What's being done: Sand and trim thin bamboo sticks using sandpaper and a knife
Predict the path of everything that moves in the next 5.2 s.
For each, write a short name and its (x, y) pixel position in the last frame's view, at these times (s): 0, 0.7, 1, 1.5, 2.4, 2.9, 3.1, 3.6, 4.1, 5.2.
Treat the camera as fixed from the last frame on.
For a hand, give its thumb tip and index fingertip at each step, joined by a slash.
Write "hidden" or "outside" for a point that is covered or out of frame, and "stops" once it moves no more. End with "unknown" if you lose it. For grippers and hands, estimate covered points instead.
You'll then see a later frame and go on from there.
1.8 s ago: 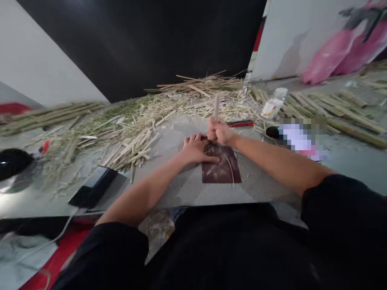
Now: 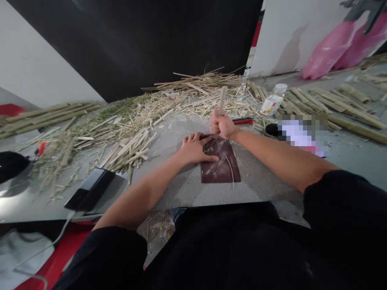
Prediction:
flat bamboo stick: (221, 110) (213, 110) (207, 146) (232, 110) (214, 113) (221, 114) (213, 119) (213, 123) (220, 123) (216, 115)
thin curved bamboo sliver: (231, 168) (231, 168) (226, 164) (236, 128) hidden hidden hidden hidden hidden hidden
left hand: (219, 160)/(212, 138) (219, 160)/(211, 139) (214, 158)/(206, 136) stops
right hand: (209, 112)/(217, 127) (205, 113)/(215, 125) (219, 156)/(225, 148) (225, 117)/(233, 116) (209, 117)/(211, 123) (212, 138)/(215, 140) (212, 146)/(218, 146) (209, 144)/(218, 149) (210, 148)/(217, 151) (207, 143)/(215, 147)

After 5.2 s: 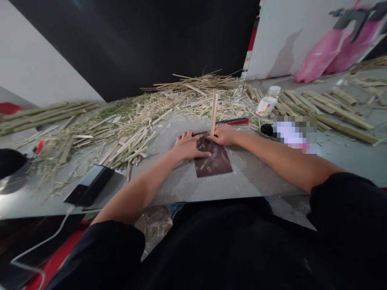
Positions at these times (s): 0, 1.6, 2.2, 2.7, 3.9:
flat bamboo stick: (214, 115) (210, 120) (228, 111) (232, 104) (205, 126)
left hand: (212, 156)/(204, 135) (211, 158)/(206, 135) (204, 160)/(202, 135) (203, 162)/(201, 136) (204, 166)/(204, 137)
right hand: (206, 142)/(213, 146) (205, 144)/(212, 146) (209, 136)/(215, 139) (211, 129)/(219, 137) (201, 151)/(206, 153)

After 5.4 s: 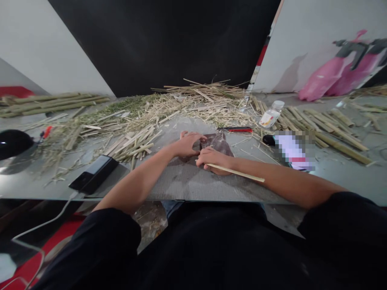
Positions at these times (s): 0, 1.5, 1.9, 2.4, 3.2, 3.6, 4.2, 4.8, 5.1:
flat bamboo stick: (235, 172) (294, 76) (356, 46) (358, 39) (232, 137) (251, 112) (220, 104) (243, 118) (232, 127)
dark red sandpaper sheet: (216, 147) (250, 126) (273, 109) (270, 109) (230, 158) stops
left hand: (201, 151)/(207, 140) (219, 163)/(227, 147) (231, 167)/(241, 157) (224, 152)/(233, 141) (177, 113)/(181, 118) (175, 108)/(180, 111) (174, 112)/(184, 114) (225, 153)/(221, 141) (225, 165)/(220, 140)
right hand: (203, 169)/(200, 170) (275, 75)/(264, 92) (333, 50)/(306, 67) (329, 41)/(301, 66) (206, 157)/(204, 163) (222, 125)/(213, 138) (208, 106)/(203, 123) (226, 130)/(227, 138) (223, 148)/(225, 150)

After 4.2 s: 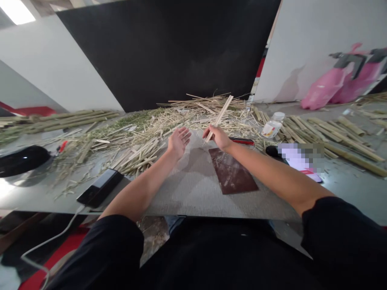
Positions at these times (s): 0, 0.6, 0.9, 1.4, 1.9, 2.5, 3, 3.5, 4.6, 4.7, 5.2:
flat bamboo stick: (220, 118) (243, 132) (233, 139) (227, 144) (230, 135) (233, 134) (223, 144) (220, 146) (222, 142) (226, 137) (223, 138)
left hand: (177, 127)/(186, 128) (227, 166)/(222, 154) (228, 179)/(222, 152) (228, 180)/(222, 155) (224, 183)/(220, 159) stops
right hand: (208, 121)/(204, 136) (226, 144)/(228, 151) (225, 160)/(227, 163) (224, 162)/(232, 164) (220, 160)/(225, 165) (219, 160)/(223, 164) (218, 164)/(224, 168) (218, 162)/(225, 167) (218, 159)/(223, 163) (218, 158)/(223, 161) (217, 157)/(221, 160)

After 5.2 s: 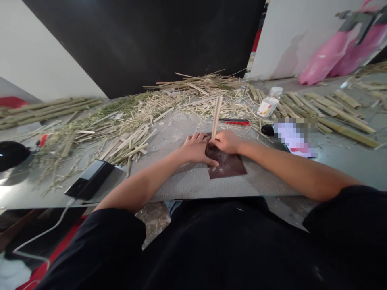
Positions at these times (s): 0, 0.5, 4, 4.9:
flat bamboo stick: (216, 118) (214, 123) (202, 115) (201, 157)
right hand: (211, 139)/(215, 142) (210, 141)/(214, 143) (229, 116)/(230, 120) (227, 123)/(229, 121)

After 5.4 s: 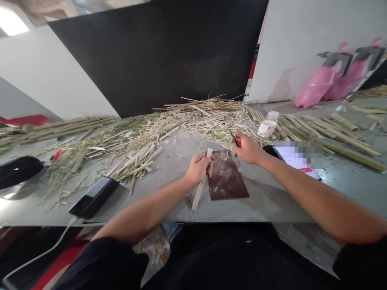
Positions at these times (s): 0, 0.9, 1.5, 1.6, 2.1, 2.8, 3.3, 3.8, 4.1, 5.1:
flat bamboo stick: (201, 180) (199, 185) (199, 185) (200, 185) (200, 180) (206, 183) stops
red utility knife: (236, 141) (238, 172) (242, 174) (241, 172) (231, 156) (228, 162) (231, 164) (232, 165) (233, 165) (232, 161)
left hand: (213, 158)/(214, 161) (226, 163)/(209, 170) (223, 164)/(212, 173) (221, 163)/(212, 173) (214, 159)/(213, 168) (222, 159)/(220, 173) (226, 163)/(222, 177) (229, 166)/(221, 179) (228, 165)/(222, 180) (221, 162)/(215, 171)
right hand: (232, 145)/(232, 143) (222, 168)/(226, 174) (222, 167)/(229, 173) (220, 167)/(228, 172) (221, 157)/(224, 156) (219, 165)/(227, 170) (222, 171)/(226, 177) (222, 172)/(225, 177) (222, 172)/(228, 176) (222, 168)/(234, 169)

